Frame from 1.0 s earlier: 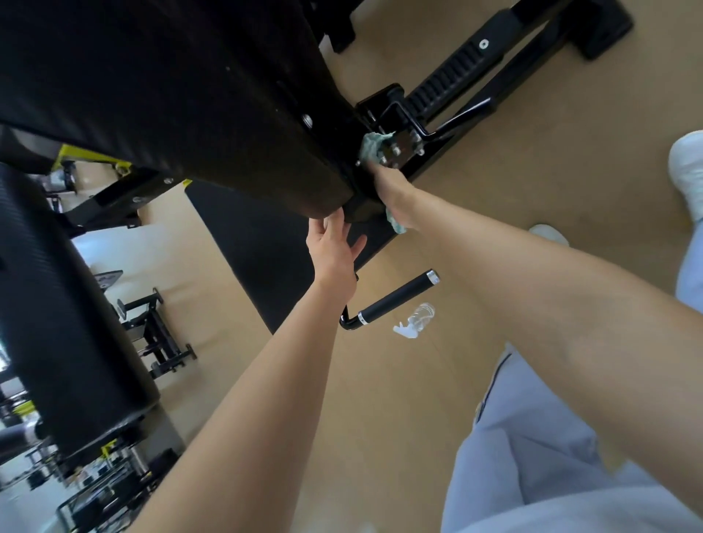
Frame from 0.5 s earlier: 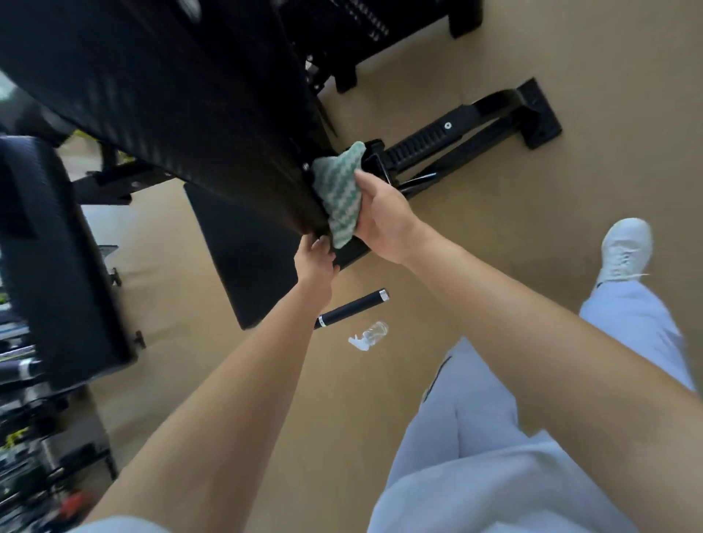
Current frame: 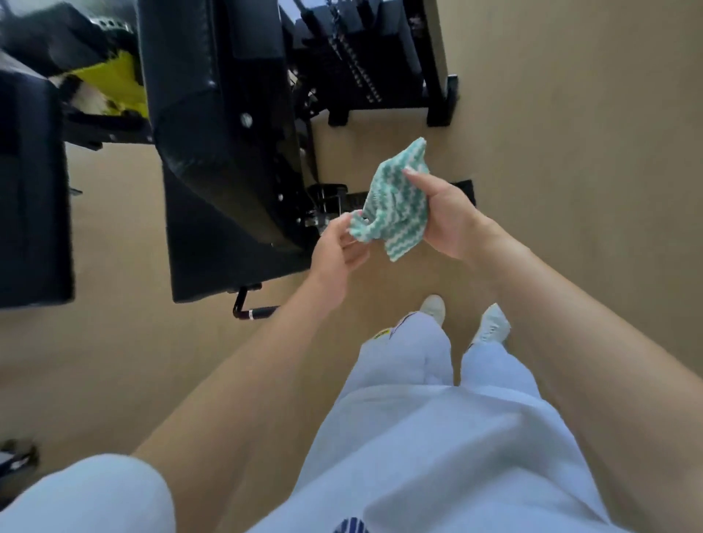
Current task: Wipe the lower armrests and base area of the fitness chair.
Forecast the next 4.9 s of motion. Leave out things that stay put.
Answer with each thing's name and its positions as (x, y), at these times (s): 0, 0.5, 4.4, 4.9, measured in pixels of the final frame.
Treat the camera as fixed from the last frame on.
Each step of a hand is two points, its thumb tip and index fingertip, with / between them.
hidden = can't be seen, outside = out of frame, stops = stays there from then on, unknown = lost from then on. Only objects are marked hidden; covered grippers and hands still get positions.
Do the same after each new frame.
green and white zigzag cloth: (395, 202) (461, 107) hidden hidden
left hand: (349, 220)/(365, 218) (446, 111)/(447, 113) unknown
right hand: (403, 173)/(383, 184) (455, 77)/(450, 92) (241, 56)/(259, 88) outside/(232, 5)

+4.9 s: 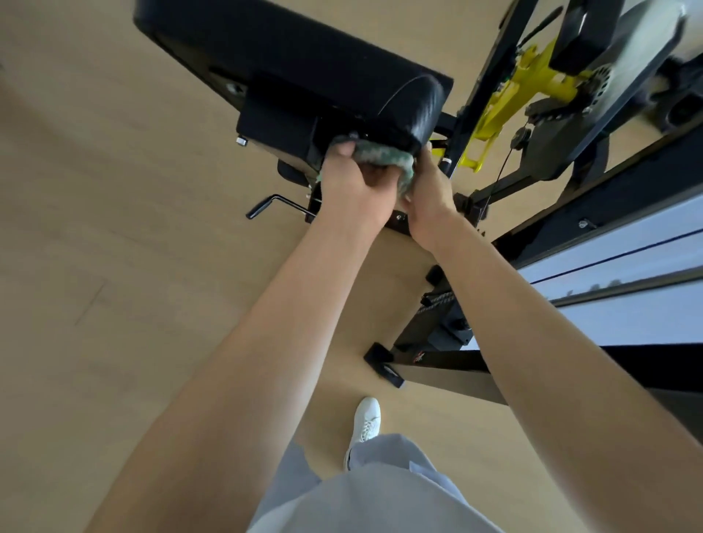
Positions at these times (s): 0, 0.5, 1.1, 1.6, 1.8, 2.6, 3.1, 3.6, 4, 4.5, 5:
green and white zigzag cloth: hidden (297, 133) (411, 89) (346, 79) (296, 62) (209, 24) (426, 144) (327, 124) (180, 76) (83, 97) (165, 78)
right hand: (417, 141)/(389, 151) (422, 176)/(424, 148) (468, 137)/(474, 113) (431, 65)/(442, 34) (247, 50)/outside (237, 88)/outside (421, 136)/(421, 142) (284, 76)/(346, 122) (128, 79)/(173, 74) (86, 77)/(94, 55) (186, 71)/(186, 83)

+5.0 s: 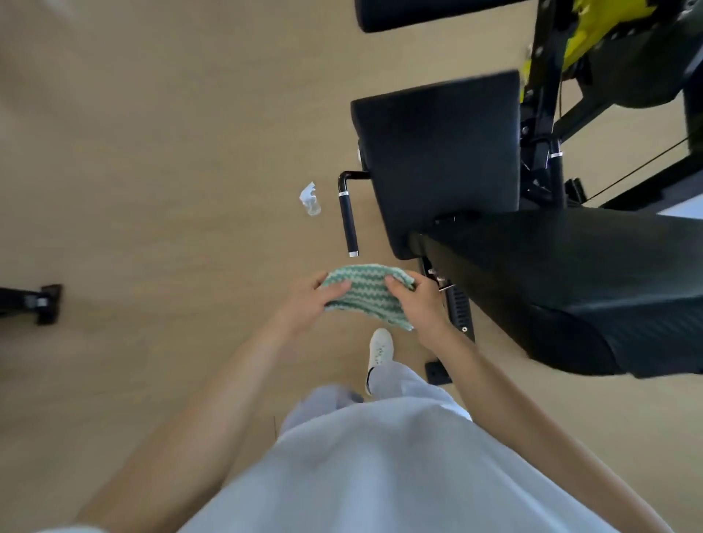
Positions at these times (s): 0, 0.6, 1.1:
green and white zigzag cloth: (368, 292) (352, 230) (345, 215)
left hand: (355, 285)/(353, 283) (326, 233)/(331, 220) (315, 207)/(317, 200)
right hand: (385, 276)/(384, 283) (379, 240)/(380, 239) (370, 215)/(375, 202)

